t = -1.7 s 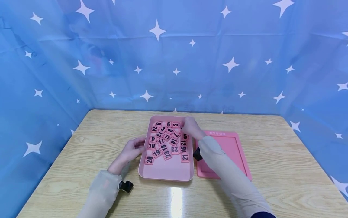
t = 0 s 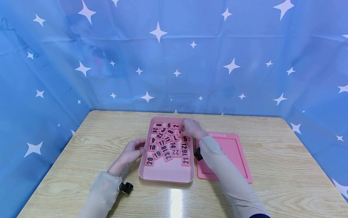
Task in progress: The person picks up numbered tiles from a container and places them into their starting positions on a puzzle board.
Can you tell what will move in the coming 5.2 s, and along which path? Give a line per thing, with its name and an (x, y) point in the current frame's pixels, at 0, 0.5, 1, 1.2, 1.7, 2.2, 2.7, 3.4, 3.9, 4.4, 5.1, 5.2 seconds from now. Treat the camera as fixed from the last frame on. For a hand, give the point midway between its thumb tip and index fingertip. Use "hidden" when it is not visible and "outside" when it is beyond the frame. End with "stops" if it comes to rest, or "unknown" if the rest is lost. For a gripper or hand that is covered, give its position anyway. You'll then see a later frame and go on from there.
pink number 1 tile: (181, 132) (180, 132) (179, 131) (182, 127) (188, 125) (201, 132) (206, 141) (206, 144) (206, 142) (205, 140) stops
right hand: (183, 133) (183, 135) (183, 131) (182, 129) (191, 126) (205, 133) (209, 144) (210, 146) (212, 146) (211, 145) (208, 136) (204, 130)

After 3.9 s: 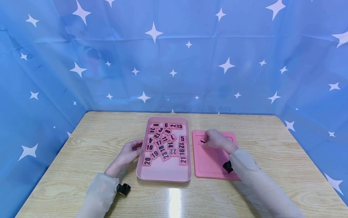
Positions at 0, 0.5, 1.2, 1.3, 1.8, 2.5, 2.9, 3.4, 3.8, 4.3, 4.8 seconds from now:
pink number 2 tile: (173, 126) (173, 126) (173, 126) (173, 126) (173, 126) (172, 126) (172, 127) (173, 127) (173, 127) (175, 123) (185, 122)
right hand: (209, 145) (208, 143) (205, 135) (200, 129) (178, 121) (176, 126) (176, 126) (178, 128) (178, 131) (178, 124) (188, 124)

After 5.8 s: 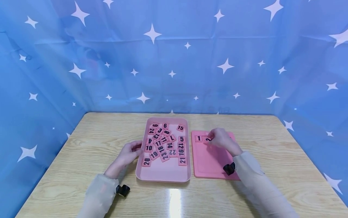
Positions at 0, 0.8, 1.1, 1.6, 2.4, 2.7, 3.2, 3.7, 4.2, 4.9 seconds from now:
pink number 3 tile: (160, 130) (160, 130) (160, 130) (160, 130) (160, 130) (160, 130) (160, 131) (160, 130) (160, 130) (175, 127)
right hand: (211, 141) (214, 144) (213, 143) (207, 133) (169, 124) (165, 129) (164, 131) (167, 132) (166, 132) (180, 128)

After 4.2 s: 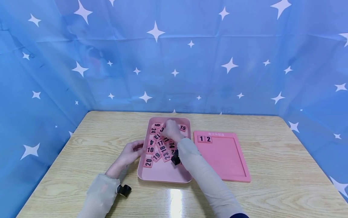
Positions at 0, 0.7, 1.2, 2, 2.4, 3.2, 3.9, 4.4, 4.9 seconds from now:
pink number 3 tile: (163, 130) (178, 127) (203, 133) (217, 141) stops
right hand: (168, 132) (182, 128) (208, 134) (223, 141) (222, 140) (210, 129) (170, 130) (156, 142) (155, 142)

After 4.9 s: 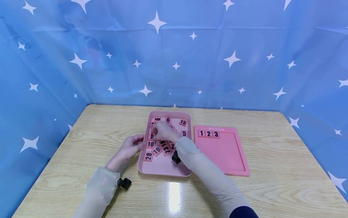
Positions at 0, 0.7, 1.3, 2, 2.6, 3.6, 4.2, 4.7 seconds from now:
pink number 4 tile: (152, 136) (162, 126) (211, 130) (228, 141) (229, 143) (225, 135) stops
right hand: (156, 136) (167, 129) (216, 132) (234, 144) (233, 144) (233, 141) (231, 133) (193, 115)

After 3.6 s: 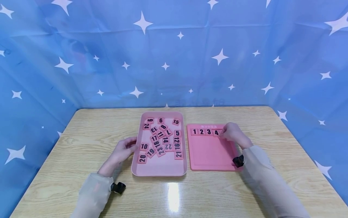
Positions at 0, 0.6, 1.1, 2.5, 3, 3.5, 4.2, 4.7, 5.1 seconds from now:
pink number 5 tile: (177, 133) (177, 133) (177, 133) (177, 133) (177, 132) (177, 132) (178, 128) (199, 125) (218, 128)
right hand: (225, 138) (222, 130) (184, 114) (180, 131) (182, 132) (182, 133) (180, 129) (203, 126) (222, 129)

